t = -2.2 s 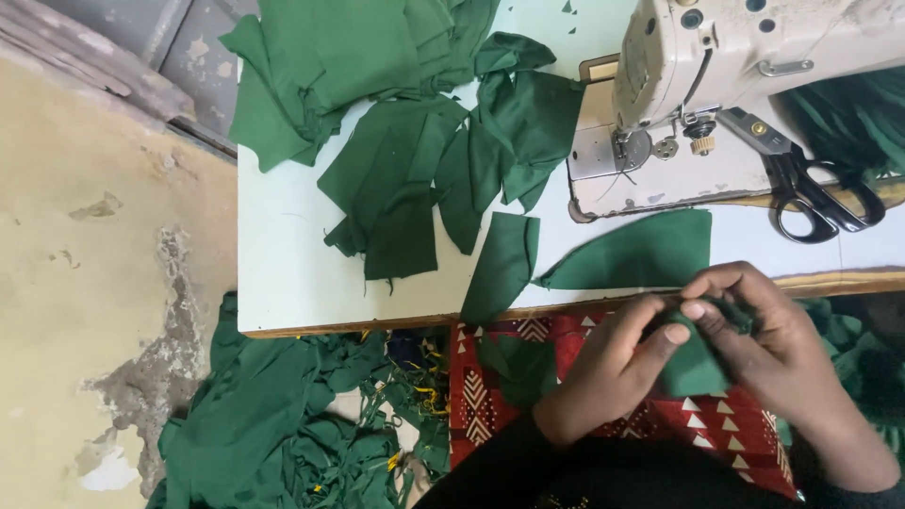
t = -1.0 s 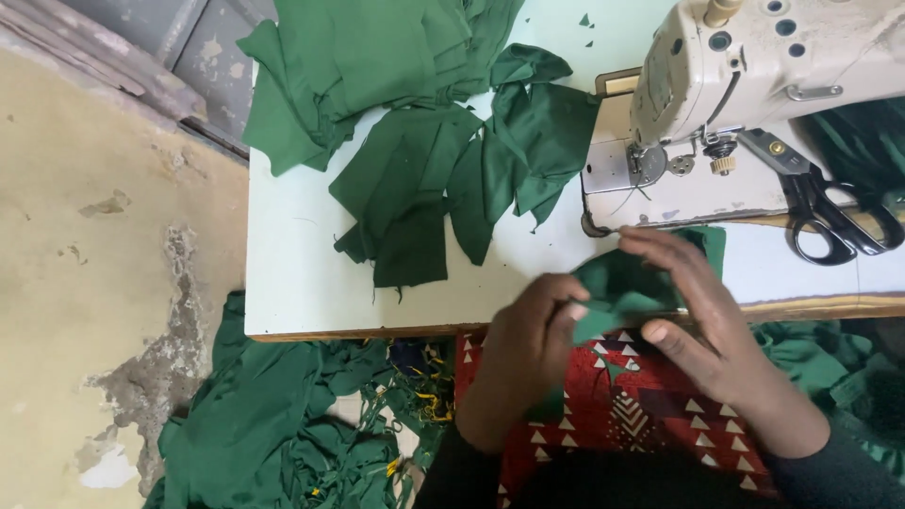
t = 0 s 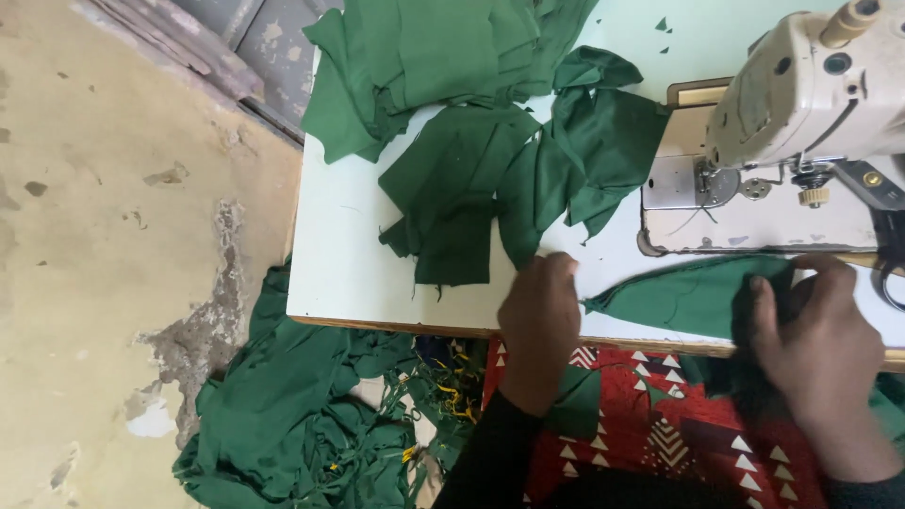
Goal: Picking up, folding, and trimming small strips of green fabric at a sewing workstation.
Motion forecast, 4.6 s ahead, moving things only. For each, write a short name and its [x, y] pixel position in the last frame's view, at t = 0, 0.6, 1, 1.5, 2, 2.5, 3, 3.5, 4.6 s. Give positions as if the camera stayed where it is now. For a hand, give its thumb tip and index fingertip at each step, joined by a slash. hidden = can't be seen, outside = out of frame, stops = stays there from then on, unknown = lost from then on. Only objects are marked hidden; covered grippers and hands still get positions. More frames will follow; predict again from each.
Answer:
green fabric piece: [682, 294] [709, 293] [709, 293] [709, 293] [709, 293] [709, 293] hidden hidden hidden
green fabric piece: [597, 68] [597, 68] [602, 72] [641, 30] [725, 472] [730, 335] [713, 298] [759, 363] [759, 363]
green fabric piece: hidden hidden hidden hidden [598, 186] [598, 186] [601, 151] [609, 190] [688, 378]
left hand: [571, 274]/[572, 263] [532, 185]/[537, 188] [585, 115]/[567, 132] [597, 22]/[590, 46] [683, 389]/[700, 389] [637, 317]/[632, 315] [657, 216]/[648, 207] [578, 146]/[571, 167] [696, 396]/[704, 335]
right hand: [762, 284]/[806, 263] [793, 323]/[832, 289] [761, 349]/[772, 314] [776, 347]/[781, 309] [693, 403]/[673, 397] [779, 301]/[794, 289] [774, 290]/[821, 250] [734, 321]/[750, 282] [687, 410]/[698, 377]

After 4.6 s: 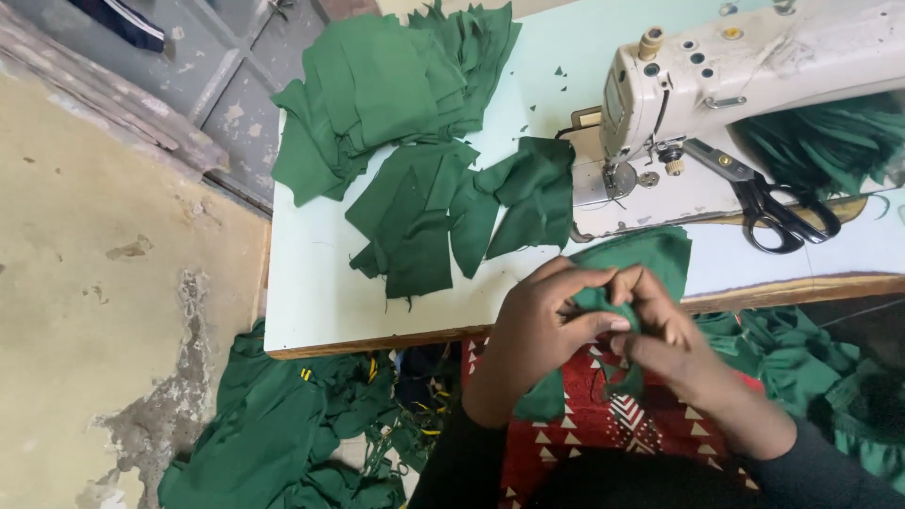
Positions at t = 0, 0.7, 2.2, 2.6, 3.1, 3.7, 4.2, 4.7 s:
green fabric piece: [605, 304] [620, 336] [638, 261] [638, 261] [638, 261] [638, 261] [638, 261] hidden
green fabric piece: [534, 191] [534, 191] [531, 164] [605, 303] [515, 338] [593, 388] [654, 319] [611, 268]
left hand: [617, 323]/[614, 275] [551, 320]/[559, 325] [505, 137]/[514, 135] [594, 296]/[601, 294] [457, 340]/[477, 347] [611, 407]/[614, 414] [614, 306]/[620, 311] [554, 268]/[546, 257]
right hand: [619, 344]/[620, 313] [675, 329]/[670, 345] [648, 292]/[648, 267] [593, 322]/[589, 286] [621, 402]/[599, 429] [660, 431]/[636, 361] [677, 295]/[683, 294] [657, 246]/[666, 234]

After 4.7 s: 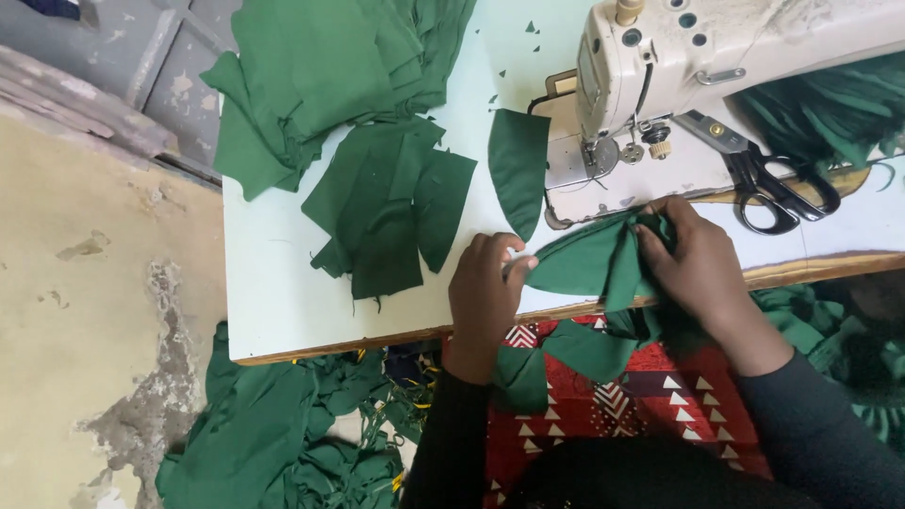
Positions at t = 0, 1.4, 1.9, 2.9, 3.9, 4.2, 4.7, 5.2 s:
green fabric piece: hidden hidden [680, 341] [607, 373] [599, 252] [609, 251] hidden hidden
green fabric piece: [587, 348] [587, 348] [587, 348] [587, 348] [587, 348] [579, 344] [614, 253] [559, 262]
green fabric piece: [519, 167] [519, 167] [519, 167] [519, 167] [519, 167] [519, 167] [519, 167] [449, 162]
left hand: [530, 262]/[521, 251] [535, 267]/[528, 270] [669, 341]/[641, 302] [621, 333]/[629, 310] [530, 272]/[516, 249] [556, 352]/[546, 373] [506, 247]/[512, 255] [448, 174]/[440, 184]
right hand: [641, 233]/[650, 218] [618, 226]/[633, 218] [706, 291]/[693, 287] [615, 355]/[614, 320] [646, 247]/[673, 235] [594, 374]/[598, 363] [680, 294]/[663, 288] [585, 235]/[575, 223]

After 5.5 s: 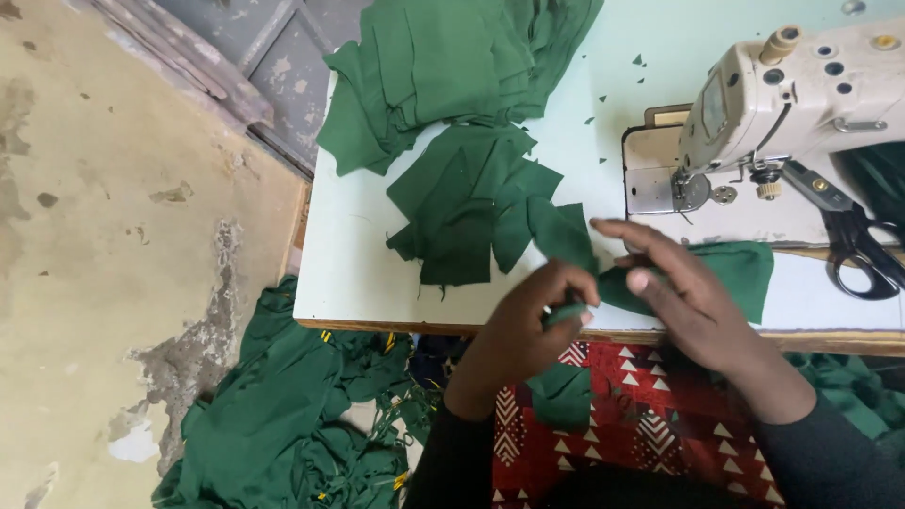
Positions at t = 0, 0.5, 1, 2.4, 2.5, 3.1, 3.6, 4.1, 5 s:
green fabric piece: [566, 314] [658, 396] [673, 371] [692, 280] [692, 280] [692, 280] hidden hidden hidden
green fabric piece: [563, 233] [563, 233] [563, 233] [544, 241] [632, 314] [705, 350] [662, 286] [688, 277] [688, 277]
green fabric piece: hidden hidden hidden hidden hidden hidden hidden [438, 209] [471, 146]
left hand: [586, 316]/[589, 306] [662, 380]/[676, 373] [682, 370]/[681, 347] [551, 277]/[530, 286] [619, 336]/[598, 335] [637, 339]/[634, 345] [613, 281]/[579, 305] [434, 263]/[429, 273] [468, 160]/[467, 167]
right hand: [634, 275]/[603, 224] [690, 403]/[699, 413] [704, 371]/[677, 366] [752, 304]/[769, 269] [746, 327]/[728, 279] [747, 320]/[767, 325] [709, 269]/[746, 232] [729, 284]/[742, 260] [668, 361]/[670, 325]

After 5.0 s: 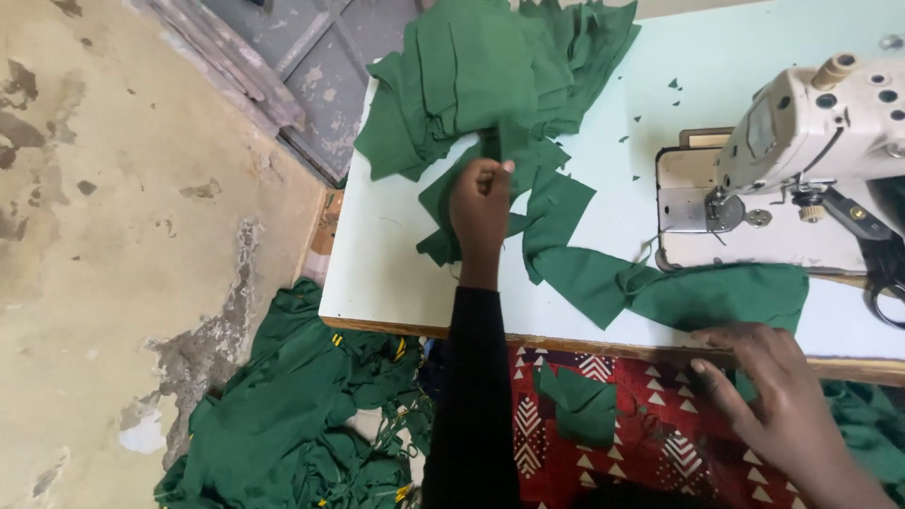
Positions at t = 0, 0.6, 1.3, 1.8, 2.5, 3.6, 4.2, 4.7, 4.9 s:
green fabric piece: [512, 151] [765, 352] [761, 426] [743, 329] [726, 284] [726, 284] hidden hidden hidden
green fabric piece: [587, 280] [587, 280] [587, 280] [587, 280] [579, 270] [714, 340] [706, 297] [714, 290] [714, 290]
green fabric piece: [556, 215] [556, 215] [556, 215] [556, 215] [556, 215] [556, 215] [554, 209] [515, 239] [495, 260]
left hand: [507, 165]/[504, 172] [734, 385]/[710, 390] [757, 410]/[761, 388] [673, 318]/[664, 313] [562, 255]/[555, 259] [642, 318]/[654, 317] [538, 243]/[518, 234] [485, 253]/[464, 243] [464, 226]/[452, 225]
right hand: [702, 374]/[706, 337] [747, 360]/[749, 333] [758, 392]/[755, 412] [815, 307]/[813, 295] [775, 300]/[829, 263] [774, 325]/[787, 332] [778, 281]/[811, 264] [724, 346]/[725, 327] [727, 364]/[722, 348]

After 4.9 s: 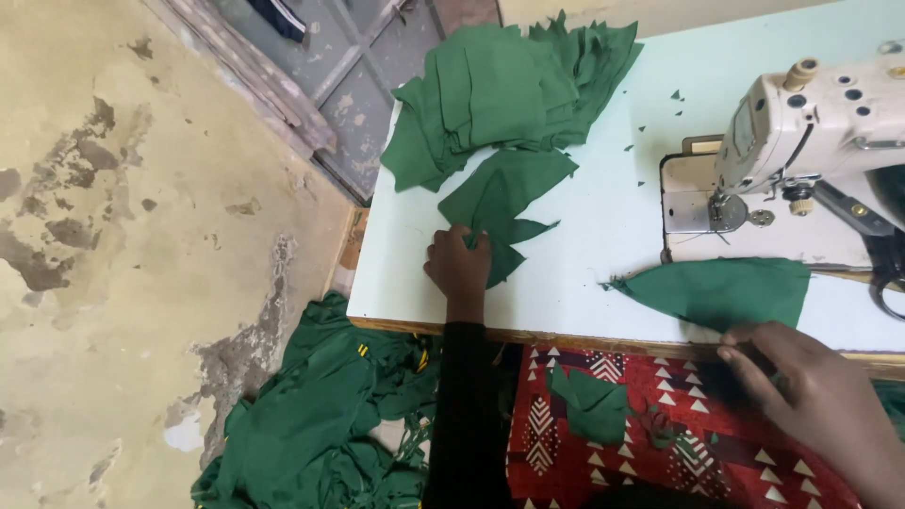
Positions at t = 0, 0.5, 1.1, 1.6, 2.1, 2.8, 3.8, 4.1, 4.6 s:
green fabric piece: [499, 260] [499, 260] [499, 260] [499, 260] [499, 260] [665, 373] [723, 311] [694, 293] [711, 290]
green fabric piece: [489, 209] [483, 173] [715, 343] [749, 356] [705, 285] [713, 278] [713, 278] hidden hidden
green fabric piece: [526, 229] [526, 229] [526, 229] [526, 229] [526, 229] [526, 229] [526, 229] [526, 229] [539, 273]
left hand: [481, 236]/[470, 235] [472, 174]/[466, 157] [708, 373]/[719, 341] [690, 342]/[679, 342] [640, 270]/[638, 270] [659, 330]/[647, 352] [656, 299]/[653, 300] [626, 260]/[618, 254] [522, 242]/[519, 229]
right hand: [732, 360]/[728, 346] [751, 366]/[744, 347] [725, 393]/[716, 374] [789, 351]/[783, 342] [753, 272]/[765, 256] [657, 377]/[640, 367] [793, 280]/[793, 278] [756, 275]/[779, 256] [715, 314]/[710, 317]

